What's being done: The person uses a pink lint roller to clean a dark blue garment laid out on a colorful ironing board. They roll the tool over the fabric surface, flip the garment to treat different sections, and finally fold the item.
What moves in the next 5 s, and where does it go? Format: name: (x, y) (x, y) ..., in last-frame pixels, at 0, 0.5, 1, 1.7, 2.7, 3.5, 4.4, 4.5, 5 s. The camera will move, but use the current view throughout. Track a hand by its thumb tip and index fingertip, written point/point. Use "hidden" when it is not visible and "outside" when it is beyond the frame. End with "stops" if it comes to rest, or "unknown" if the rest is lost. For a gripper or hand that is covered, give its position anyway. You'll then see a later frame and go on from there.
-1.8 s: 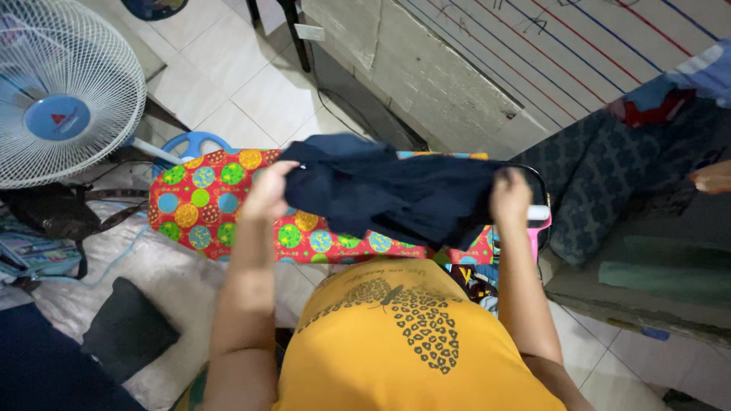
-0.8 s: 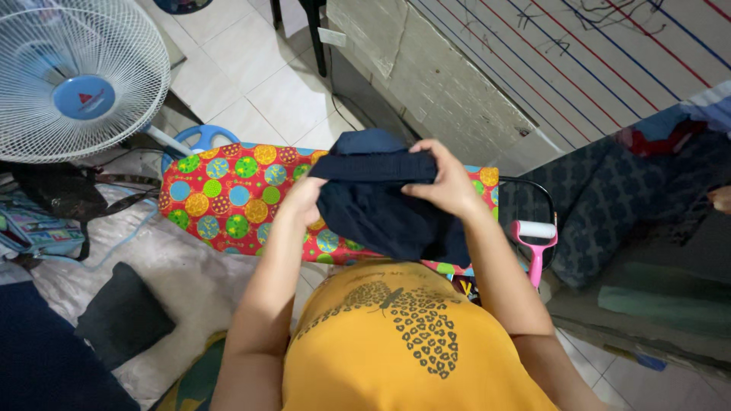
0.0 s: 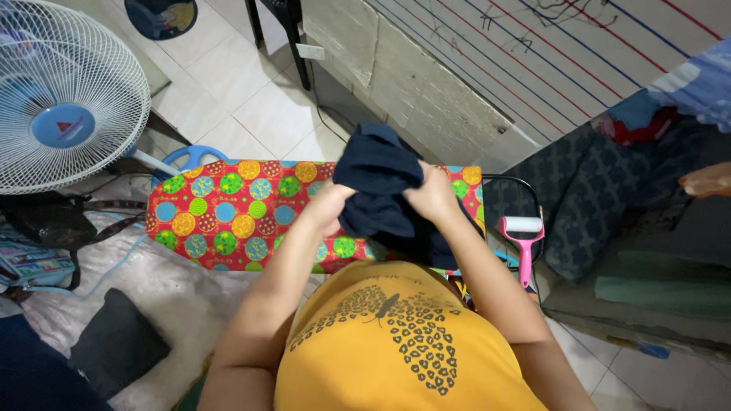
dark blue garment: (379, 188) (383, 196) (393, 198) (386, 199) (390, 194) (395, 199) (406, 197) stops
left hand: (364, 181)/(373, 168) (344, 180)/(342, 177) (368, 201)/(360, 179) (355, 191)/(337, 173) (372, 185)/(365, 167) (381, 208)/(381, 187) (406, 229)/(407, 198) (407, 229)/(399, 192) (406, 218)/(404, 195)
right hand: (396, 189)/(400, 163) (402, 183)/(405, 162) (403, 168)/(388, 166) (393, 185)/(384, 174) (394, 193)/(400, 173) (400, 195)/(409, 174) (403, 187)/(403, 173) (405, 181)/(400, 170) (408, 188)/(418, 171)

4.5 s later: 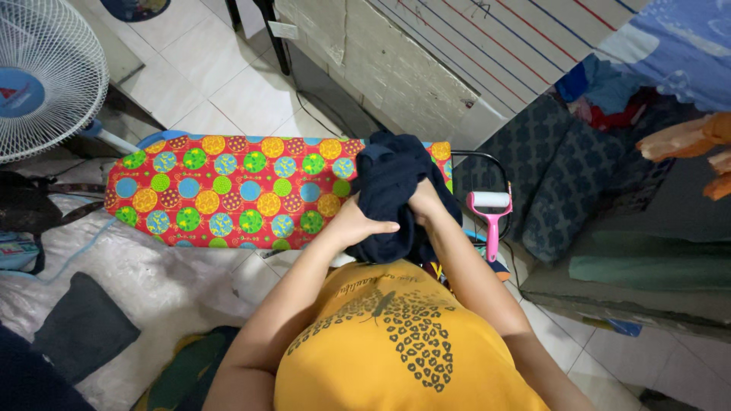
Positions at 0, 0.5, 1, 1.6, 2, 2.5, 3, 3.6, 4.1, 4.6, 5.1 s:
left hand: (391, 221)/(383, 184) (390, 210)/(389, 187) (350, 186)/(340, 169) (404, 228)/(396, 188) (351, 175)/(339, 154) (394, 218)/(385, 189) (354, 172)/(355, 152) (401, 219)/(394, 183) (345, 178)/(341, 151) (407, 222)/(398, 179) (360, 182)/(363, 153)
right hand: (390, 173)/(385, 163) (392, 180)/(402, 163) (379, 205)/(374, 177) (390, 170)/(385, 163) (381, 210)/(384, 173) (390, 169)/(386, 159) (401, 234)/(378, 187) (393, 161)/(388, 155) (381, 236)/(366, 183) (381, 171)/(382, 158) (410, 220)/(381, 188)

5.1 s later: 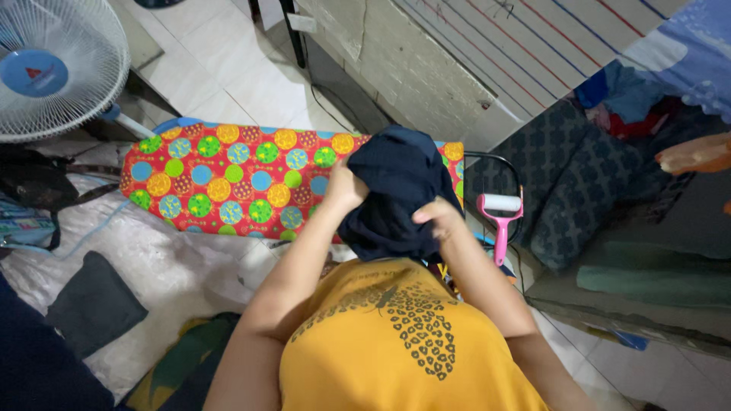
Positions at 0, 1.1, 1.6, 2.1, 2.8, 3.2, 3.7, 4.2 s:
dark blue garment: (395, 188) (368, 200) (314, 220) (301, 273) (302, 251) (342, 229) (348, 199) (356, 205)
left hand: (370, 177)/(374, 149) (292, 180)/(316, 181) (178, 212)/(211, 198) (149, 244)/(182, 240) (186, 199)/(210, 205) (219, 206)/(241, 207) (219, 147)/(225, 139) (324, 182)/(316, 157)
right hand: (418, 218)/(391, 184) (405, 180)/(406, 162) (385, 208)/(389, 192) (408, 219)/(408, 215) (378, 260)/(374, 258) (423, 204)/(433, 196) (463, 189)/(465, 185) (448, 184)/(451, 167)

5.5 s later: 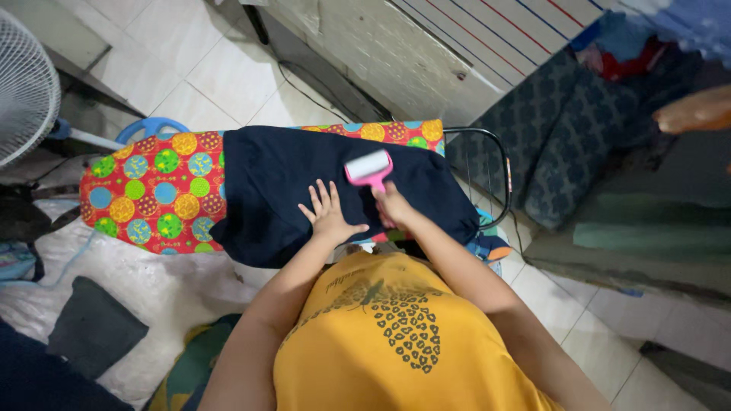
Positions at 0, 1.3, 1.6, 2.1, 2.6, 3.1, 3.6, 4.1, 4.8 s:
pink lint roller: (370, 172) (249, 120) (282, 196) (230, 182) (272, 192) (305, 194) (191, 155) (329, 187) (294, 161)
left hand: (366, 230)/(328, 180) (260, 215)/(215, 182) (257, 217)/(213, 184) (232, 211)/(197, 182) (220, 201)/(203, 181) (222, 199)/(192, 178) (216, 198)/(191, 175) (202, 196)/(183, 171) (236, 187)/(213, 167)
right hand: (375, 189)/(378, 189) (279, 135)/(278, 143) (310, 198)/(312, 203) (265, 192)/(268, 195) (304, 199)/(307, 203) (337, 201)/(338, 204) (227, 163)/(245, 161) (352, 195)/(362, 196) (324, 173)/(338, 171)

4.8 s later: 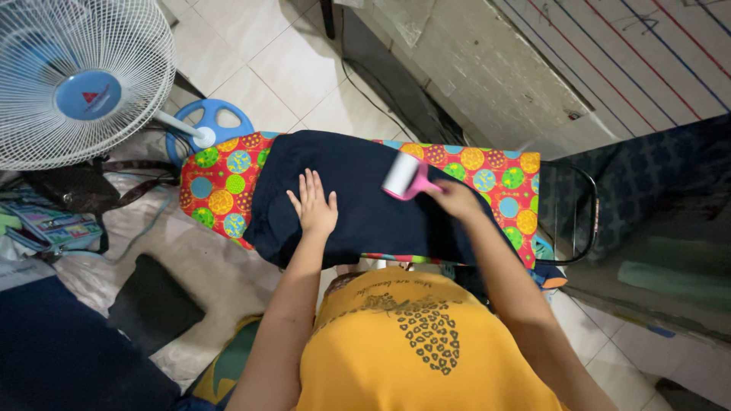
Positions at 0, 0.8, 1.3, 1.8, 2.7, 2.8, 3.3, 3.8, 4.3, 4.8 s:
dark blue garment: (368, 203) (368, 203) (395, 210) (417, 227) (432, 232) (428, 217) (411, 194) (408, 209) (423, 200) (462, 216)
pink lint roller: (409, 178) (409, 176) (521, 224) (511, 208) (508, 205) (496, 183) (482, 173) (505, 179) (528, 145) (397, 199)
left hand: (333, 194)/(313, 172) (334, 193)/(314, 171) (385, 192)/(390, 163) (450, 198)/(447, 183) (358, 191)/(346, 183) (360, 175)/(342, 161) (371, 222)/(380, 210) (365, 232)/(355, 230) (389, 230)/(380, 190) (385, 229)/(367, 176)
right hand: (426, 190)/(433, 187) (426, 191)/(431, 191) (511, 252)/(518, 247) (506, 240)/(508, 226) (540, 229)/(531, 217) (531, 202)/(528, 191) (501, 197)/(503, 186) (510, 204)/(516, 193) (519, 175)/(526, 170) (419, 204)/(428, 200)

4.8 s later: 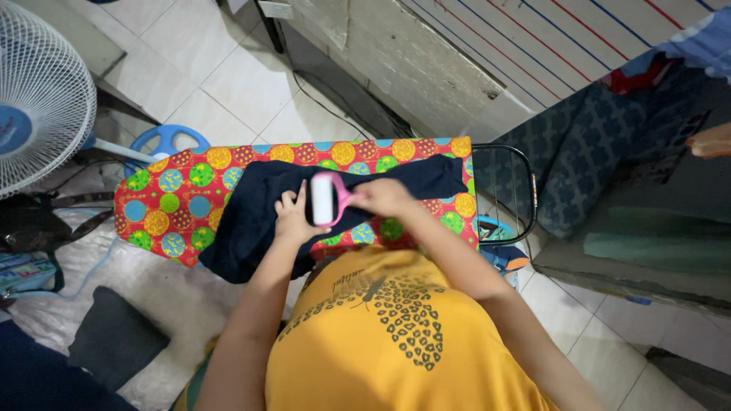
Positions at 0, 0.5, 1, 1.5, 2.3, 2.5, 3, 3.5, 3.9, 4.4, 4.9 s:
dark blue garment: (299, 194) (299, 194) (299, 194) (299, 194) (299, 194) (299, 194) (277, 218) (219, 181) (152, 168) (158, 170) (177, 212)
pink lint roller: (331, 200) (457, 172) (347, 209) (463, 177) (445, 183) (463, 178) (319, 230) (325, 122) (288, 92) (285, 238) (353, 157)
left hand: (327, 231)/(302, 180) (328, 232)/(303, 179) (328, 234)/(303, 179) (327, 235)/(303, 178) (327, 228)/(304, 180) (307, 216)/(297, 194) (267, 229)/(231, 209) (223, 175)/(209, 175) (162, 160)/(145, 161) (172, 214)/(170, 223) (164, 191)/(182, 186)
right hand: (351, 202)/(365, 198) (467, 171)/(481, 170) (362, 205)/(380, 203) (471, 174)/(492, 176) (451, 184)/(468, 184) (479, 180)/(492, 184) (339, 248)/(339, 213) (353, 134)/(352, 124) (308, 107)/(305, 88) (304, 250)/(300, 248) (367, 176)/(366, 167)

